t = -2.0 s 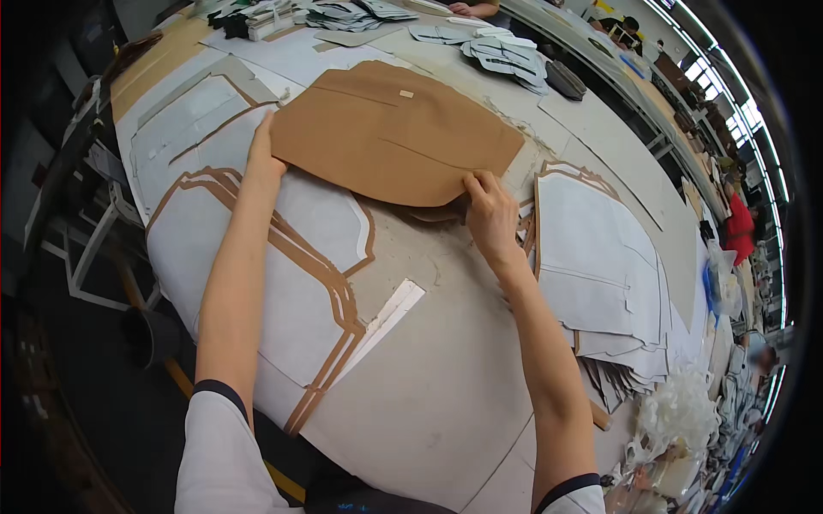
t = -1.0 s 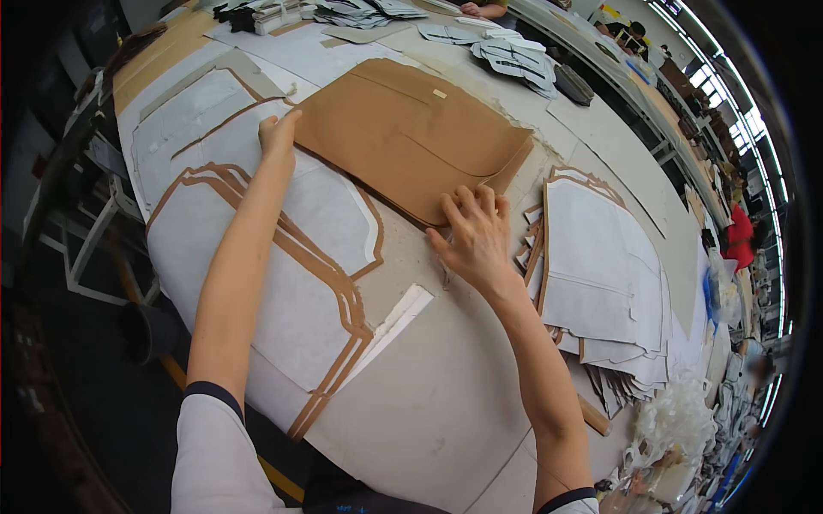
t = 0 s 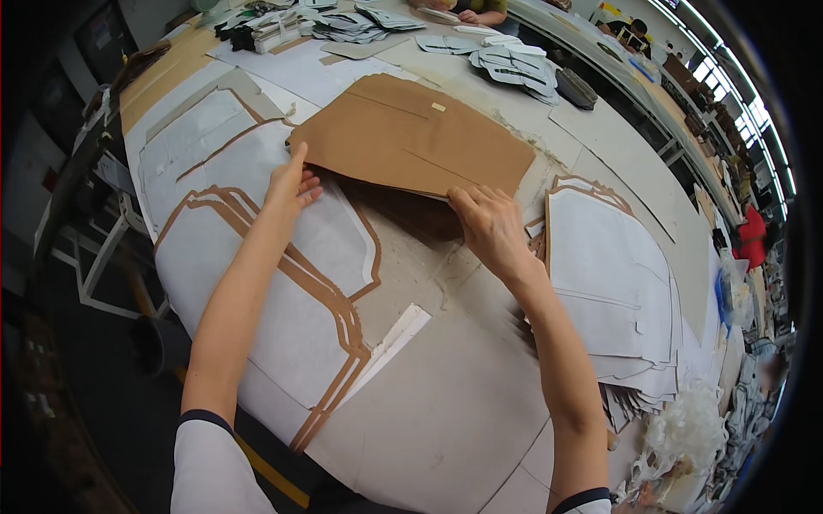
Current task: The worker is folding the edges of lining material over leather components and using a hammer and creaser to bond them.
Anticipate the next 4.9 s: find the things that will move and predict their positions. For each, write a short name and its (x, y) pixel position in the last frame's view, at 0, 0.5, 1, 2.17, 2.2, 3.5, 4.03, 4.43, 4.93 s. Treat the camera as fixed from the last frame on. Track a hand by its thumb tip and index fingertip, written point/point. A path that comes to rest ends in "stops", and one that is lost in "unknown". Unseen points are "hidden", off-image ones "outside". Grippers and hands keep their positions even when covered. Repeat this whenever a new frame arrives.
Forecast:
brown leather panel: (411, 136) (433, 121) (414, 146) (427, 149) stops
white-lined leather panel with brown edges: (608, 272) (608, 272) (608, 272) (624, 296) (627, 299) (513, 504) (495, 482) (507, 497) (531, 493)
left hand: (308, 145)/(304, 163) (364, 87)/(367, 88) (322, 120)/(323, 115) (506, 353)/(515, 348) (518, 361)/(526, 356) (423, 381)/(426, 367) (517, 387)/(515, 368) (517, 416)/(517, 403) (539, 429)/(542, 423)
right hand: (466, 206)/(461, 202) (489, 181)/(478, 170) (444, 229)/(436, 213) (605, 347)/(620, 331) (603, 344)/(618, 327) outside (560, 421)/(564, 412) (554, 436)/(558, 426) (570, 432)/(580, 422)

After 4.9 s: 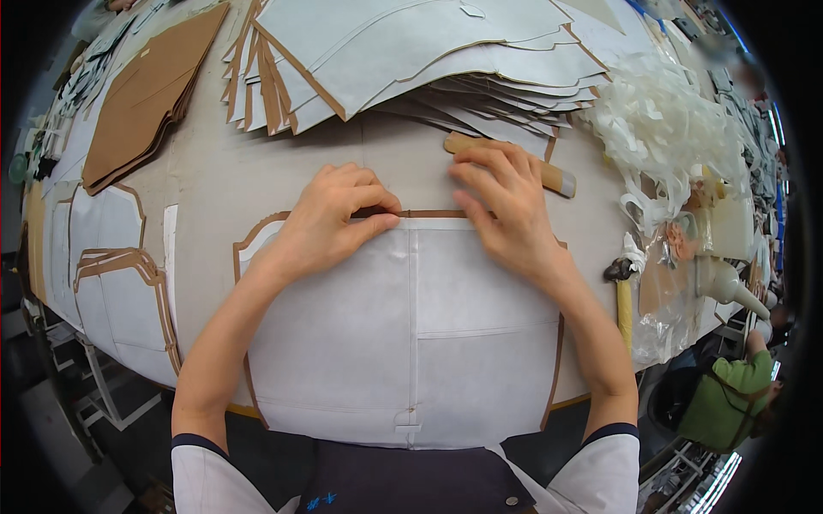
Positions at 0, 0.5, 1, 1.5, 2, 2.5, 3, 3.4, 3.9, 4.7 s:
white-lined leather panel with brown edges: (409, 329) (409, 321) (407, 312) (407, 300) (406, 296) (407, 291) (411, 296) (415, 311) (416, 309) (427, 318)
left hand: (390, 224)/(390, 214) (393, 227)/(395, 215) (383, 231)/(398, 217) (373, 239)/(394, 219) (369, 246)/(391, 219) (370, 248)/(386, 222) (379, 246)/(394, 223) (384, 250)/(395, 229) (390, 251)/(398, 240) (388, 254)/(415, 213)
right hand: (453, 202)/(447, 180) (421, 226)/(422, 220) (432, 233)/(420, 221) (440, 244)/(417, 219) (442, 249)/(419, 217) (435, 249)/(425, 227) (437, 249)/(422, 228) (444, 241)/(425, 221) (446, 239)/(427, 220) (446, 241)/(433, 218)

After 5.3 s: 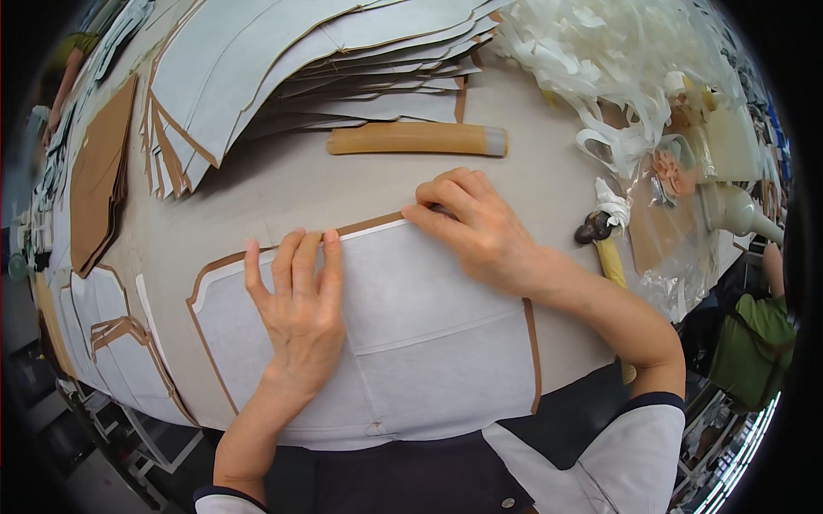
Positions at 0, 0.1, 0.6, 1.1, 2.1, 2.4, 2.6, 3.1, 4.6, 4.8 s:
white-lined leather panel with brown edges: (361, 337) (364, 337) (374, 337) (372, 338) (381, 337) (380, 342) (375, 342) (364, 346) (362, 339) (358, 335)
flat bamboo creaser: (417, 139) (417, 139) (417, 139) (417, 139) (417, 139) (417, 139) (417, 139) (417, 139) (543, 163) (535, 153)
left hand: (317, 278)/(331, 233) (323, 275)/(334, 233) (439, 223)/(445, 176) (465, 222)/(473, 206) (459, 219)/(477, 216) (448, 221)/(478, 221) (438, 225)/(477, 211) (435, 245)/(460, 213) (456, 275)/(466, 234) (454, 276)/(465, 235)
right hand: (435, 235)/(416, 211) (443, 232)/(425, 209) (491, 215)/(486, 188) (502, 223)/(498, 211) (503, 234)/(495, 226) (507, 250)/(500, 234) (502, 249)/(495, 230) (501, 242)/(486, 217) (526, 209)/(501, 207) (529, 208)/(494, 203)

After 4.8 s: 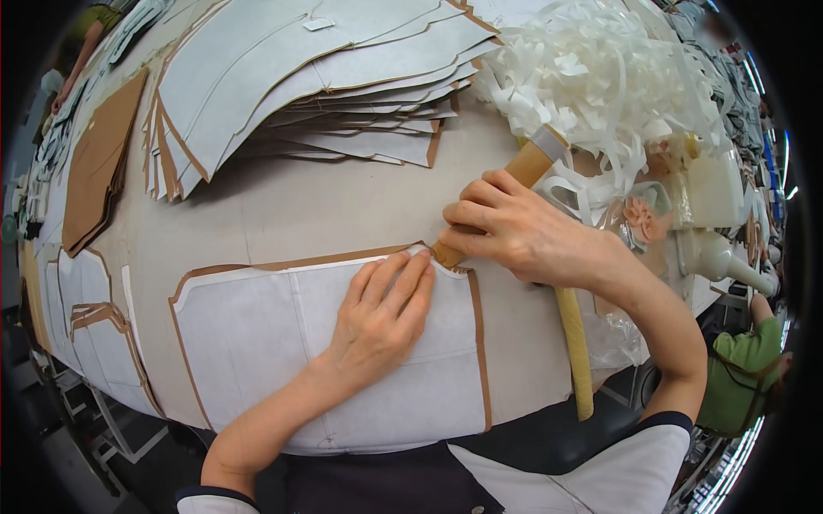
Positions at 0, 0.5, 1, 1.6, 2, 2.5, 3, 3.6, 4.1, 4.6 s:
white-lined leather panel with brown edges: (319, 350) (318, 346) (318, 345) (316, 345) (311, 346) (316, 349) (294, 363) (273, 369) (261, 373) (254, 365)
flat bamboo creaser: (500, 197) (484, 182) (490, 189) (454, 167) (416, 158) (386, 198) (399, 209) stops
left hand: (414, 305)/(426, 268) (414, 307)/(428, 271) (413, 308)/(427, 271) (410, 306)/(424, 272) (409, 305)/(417, 275) (411, 302)/(416, 273) (238, 321)/(222, 295) (191, 306)/(175, 278) (200, 328)/(186, 308) (201, 324)/(191, 308)
right hand: (491, 247)/(456, 241) (472, 239)/(455, 235) (473, 245)/(458, 237) (453, 238)/(439, 232) (428, 241)/(422, 234) (384, 244)/(365, 235) (294, 267)/(282, 241) (200, 288)/(200, 285) (207, 289)/(200, 293) (214, 292)/(198, 295)

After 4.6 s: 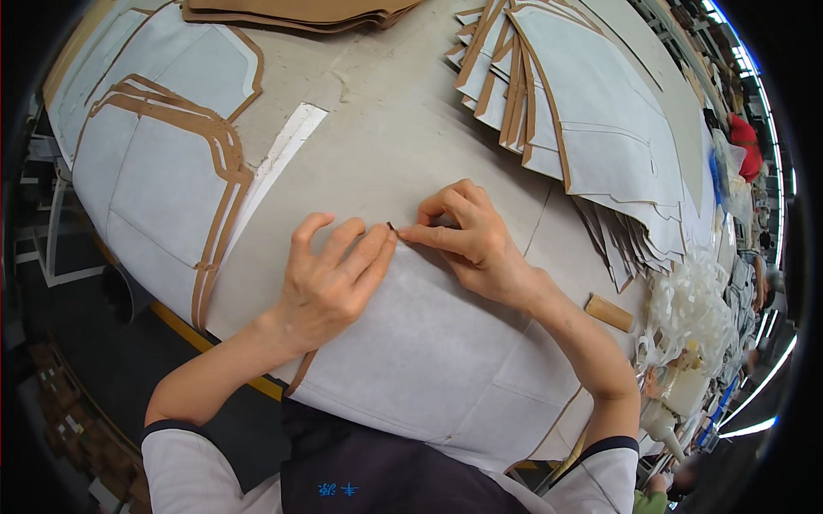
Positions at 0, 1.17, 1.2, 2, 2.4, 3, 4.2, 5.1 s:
white-lined leather panel with brown edges: (450, 353) (458, 355) (458, 354) (464, 355) (474, 355) (488, 362) (477, 362) (491, 360)
left hand: (372, 261)/(383, 238) (357, 262)/(394, 229) (356, 262)/(393, 229) (358, 260)/(405, 224) (374, 257)/(418, 226) (496, 274)/(516, 263) (429, 240)/(460, 233) (466, 279)/(506, 267)
right hand: (424, 245)/(405, 234) (436, 242)/(415, 234) (435, 243)/(414, 234) (452, 242)/(434, 220) (543, 286)/(546, 262) (594, 319)/(606, 296) (474, 278)/(483, 248) (594, 313)/(606, 290)

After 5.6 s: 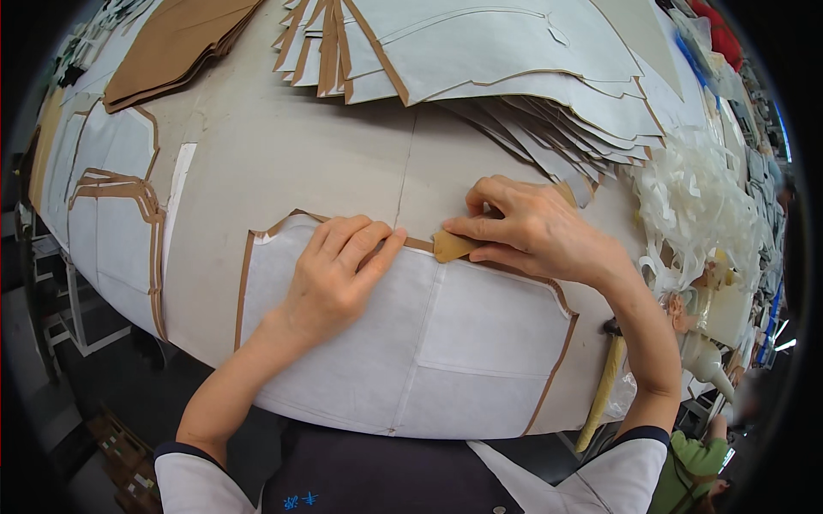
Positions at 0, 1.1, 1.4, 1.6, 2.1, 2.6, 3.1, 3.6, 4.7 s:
white-lined leather panel with brown edges: (409, 330) (385, 326) (376, 328) (372, 339) (368, 351) (365, 348) (359, 339) (359, 336) (401, 346)
flat bamboo creaser: (504, 224) (411, 173) (396, 171) (404, 179) (392, 170) (366, 154) (347, 145) (319, 154) (537, 189)
left hand: (366, 259)/(397, 232) (344, 286)/(344, 251) (351, 297)/(342, 254) (354, 312)/(345, 268) (354, 318)/(341, 271) (358, 320)/(331, 266) (357, 321)/(332, 271) (358, 321)/(335, 276) (286, 284)/(297, 247)
right hand: (476, 261)/(457, 233) (405, 217)/(373, 212) (393, 215)/(349, 206) (394, 227)/(356, 217) (380, 222)/(344, 226) (355, 211)/(330, 216) (332, 217)/(333, 216) (316, 230)/(324, 226) (595, 315)/(619, 293)

